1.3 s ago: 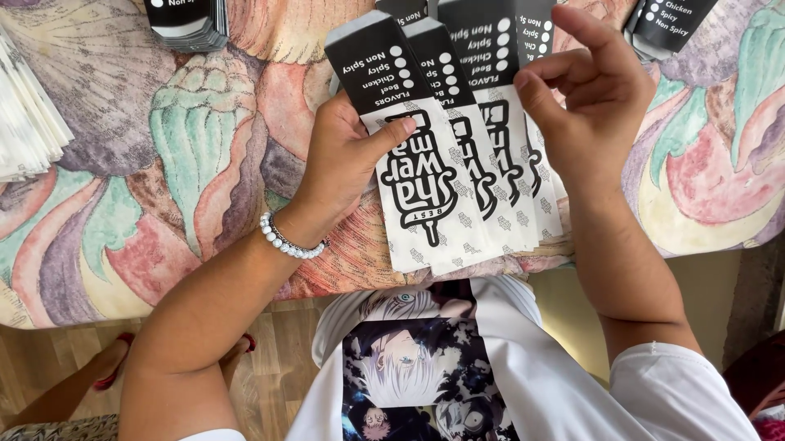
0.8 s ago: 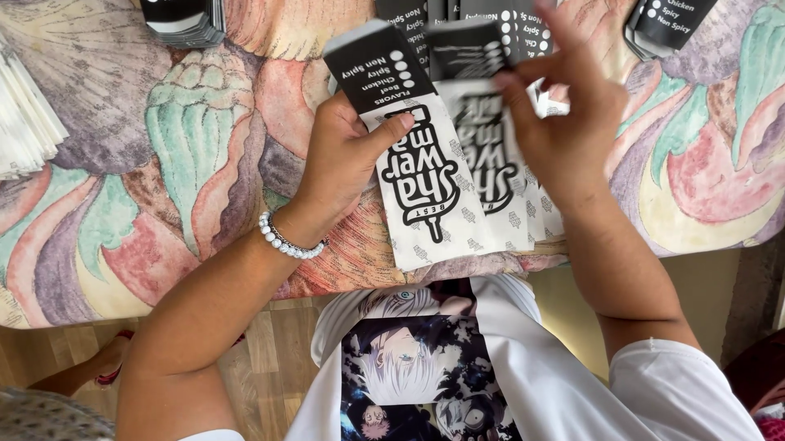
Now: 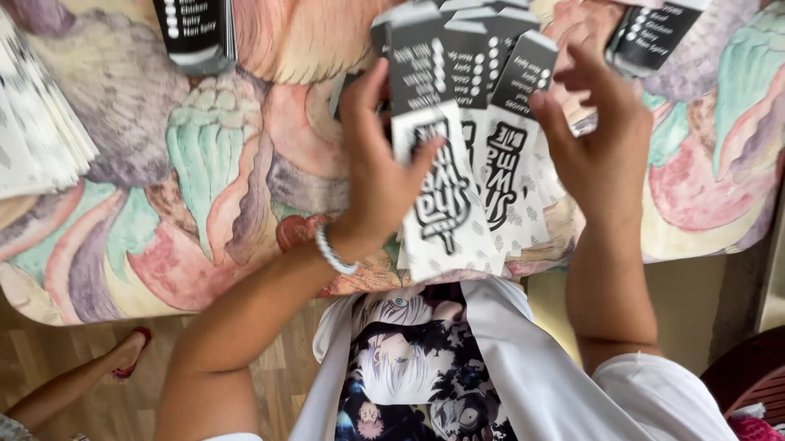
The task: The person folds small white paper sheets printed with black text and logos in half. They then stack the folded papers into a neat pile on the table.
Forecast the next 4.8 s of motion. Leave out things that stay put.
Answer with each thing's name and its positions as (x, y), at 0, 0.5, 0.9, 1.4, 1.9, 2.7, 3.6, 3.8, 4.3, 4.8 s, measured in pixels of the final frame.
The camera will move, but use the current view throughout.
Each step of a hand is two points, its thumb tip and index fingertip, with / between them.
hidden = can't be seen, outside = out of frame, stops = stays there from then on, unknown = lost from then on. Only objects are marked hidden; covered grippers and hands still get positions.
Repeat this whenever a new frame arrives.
stack of black-and-white shawarma wrappers: (460, 141) (457, 118) (432, 115) (442, 132) (563, 38) (557, 64) (537, 109) (555, 104) (527, 108) (543, 103)
left hand: (436, 128)/(386, 71) (465, 194)/(383, 131) (427, 192)/(370, 148) (451, 166)/(412, 135) (567, 140)/outside (565, 129)/outside (549, 167)/(482, 49) (554, 160)/(485, 38) (552, 158)/(471, 40) (546, 159)/(462, 30)
right hand: (537, 99)/(571, 52) (459, 122)/(498, 74) (421, 116)/(461, 60) (435, 135)/(461, 74) (565, 110)/(603, 6) (545, 93)/(612, 3) (669, 183)/(566, 37) (675, 142)/(554, 35) outside/(639, 64) (619, 148)/(547, 40)

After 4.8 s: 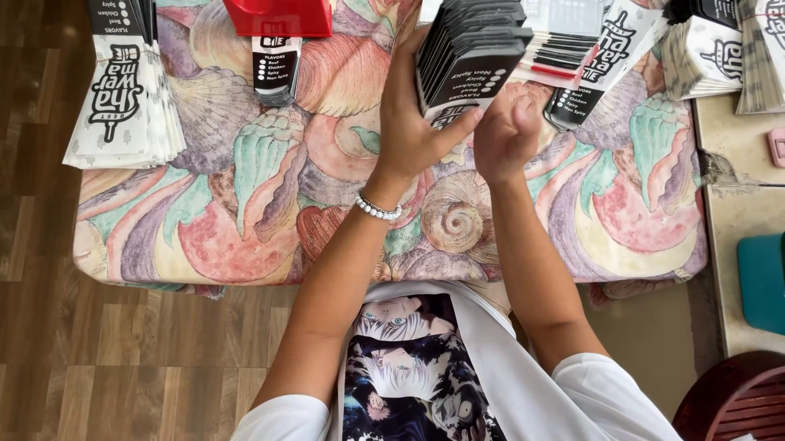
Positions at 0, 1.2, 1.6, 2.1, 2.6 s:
stack of black-and-white shawarma wrappers: (470, 67) (473, 83) (469, 86) (392, 92) (379, 95)
left hand: (476, 102)/(426, 29) (472, 126)/(427, 89) (465, 130)/(436, 55) (385, 118)/(375, 68) (374, 112)/(360, 72)
right hand: (525, 109)/(479, 56) (485, 126)/(481, 104) (480, 111)/(475, 108) (462, 128)/(464, 105) (449, 127)/(452, 121)

